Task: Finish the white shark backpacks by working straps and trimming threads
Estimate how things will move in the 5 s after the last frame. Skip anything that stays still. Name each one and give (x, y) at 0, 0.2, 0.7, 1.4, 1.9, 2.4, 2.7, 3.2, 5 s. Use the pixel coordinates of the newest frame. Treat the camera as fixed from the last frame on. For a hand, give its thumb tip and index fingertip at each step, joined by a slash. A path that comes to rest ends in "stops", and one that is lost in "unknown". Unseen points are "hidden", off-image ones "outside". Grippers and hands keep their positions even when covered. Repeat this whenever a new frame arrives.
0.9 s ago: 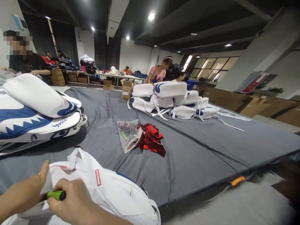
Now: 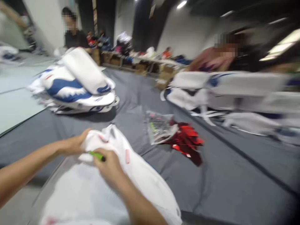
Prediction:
white shark backpack: hidden (112, 184) (113, 177) (109, 176) (111, 180) (112, 182) (111, 179) (94, 183) (102, 171)
green pen-shaped tool with black end: (97, 156) (98, 157) (96, 156) (91, 155) (88, 157) (96, 157) (88, 156) (89, 154) hidden
right hand: (95, 159)/(90, 155) (96, 157)/(93, 153) (93, 157)/(90, 153) (88, 157)/(85, 154) (86, 158)/(83, 153) (94, 158)/(91, 153) (88, 158)/(84, 154) (86, 154)/(86, 151) unknown

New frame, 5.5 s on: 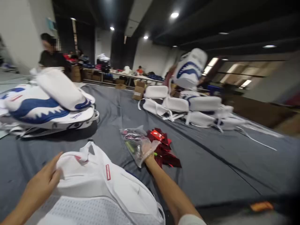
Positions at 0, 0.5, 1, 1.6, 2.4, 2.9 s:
white shark backpack: (96, 191) (97, 201) (98, 215) outside (88, 208) (81, 211)
green pen-shaped tool with black end: hidden hidden hidden (151, 217) (87, 173) (77, 157)
black and pink tag: hidden hidden (170, 179) (113, 181) hidden hidden

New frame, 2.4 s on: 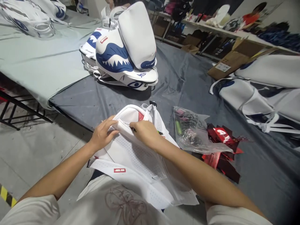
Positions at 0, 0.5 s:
white shark backpack: (138, 153) (130, 152)
green pen-shaped tool with black end: (134, 129) (126, 115)
left hand: (118, 130)/(118, 121) (119, 126)/(117, 113)
right hand: (136, 129)/(133, 131) (125, 118)/(122, 119)

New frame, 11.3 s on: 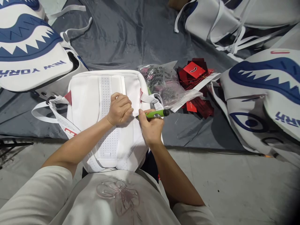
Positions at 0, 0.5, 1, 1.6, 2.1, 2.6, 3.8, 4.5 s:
white shark backpack: (108, 121) (110, 122) (111, 123) (109, 142) (96, 148) (84, 142) (96, 139) (93, 135)
green pen-shaped tool with black end: (155, 114) (155, 113) (151, 113) (169, 134) hidden hidden (119, 123) (113, 122)
left hand: (132, 109)/(128, 112) (132, 110)/(127, 113) (133, 110)/(129, 112) (139, 105)/(123, 104) (96, 132)/(91, 134) (90, 111)/(91, 77) (100, 110)/(92, 80) (104, 106)/(94, 76)
right hand: (141, 109)/(142, 115) (140, 109)/(141, 115) (139, 109)/(141, 115) (144, 127)/(146, 120) unknown

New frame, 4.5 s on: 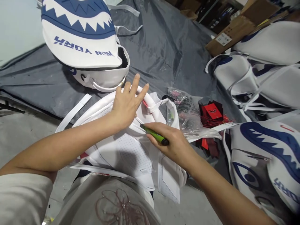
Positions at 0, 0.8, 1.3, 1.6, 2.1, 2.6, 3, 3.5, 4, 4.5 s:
white shark backpack: (129, 141) (128, 141) (124, 143) (124, 144) (128, 156) (132, 160) (135, 159) (137, 156) (136, 155) (126, 148)
green pen-shaped tool with black end: (155, 135) (148, 131) (144, 127) (145, 129) (144, 141) (134, 131) (133, 129) (131, 128) (130, 140) (116, 126)
left hand: (141, 113)/(150, 82) (144, 111)/(151, 81) (143, 110)/(149, 83) (138, 110)/(146, 86) (126, 115)/(141, 83) (113, 116)/(137, 84) (113, 116)/(139, 85) (114, 111)/(139, 87) (104, 115)/(115, 84) (97, 112)/(106, 83)
right hand: (148, 133)/(142, 126) (140, 130)/(137, 124) (138, 127)/(136, 122) (137, 126)/(136, 122) (135, 141)/(131, 138) (128, 133)/(127, 125) (125, 129)/(124, 123) (125, 128)/(123, 121) (124, 140)/(118, 133) (108, 129)/(105, 120)

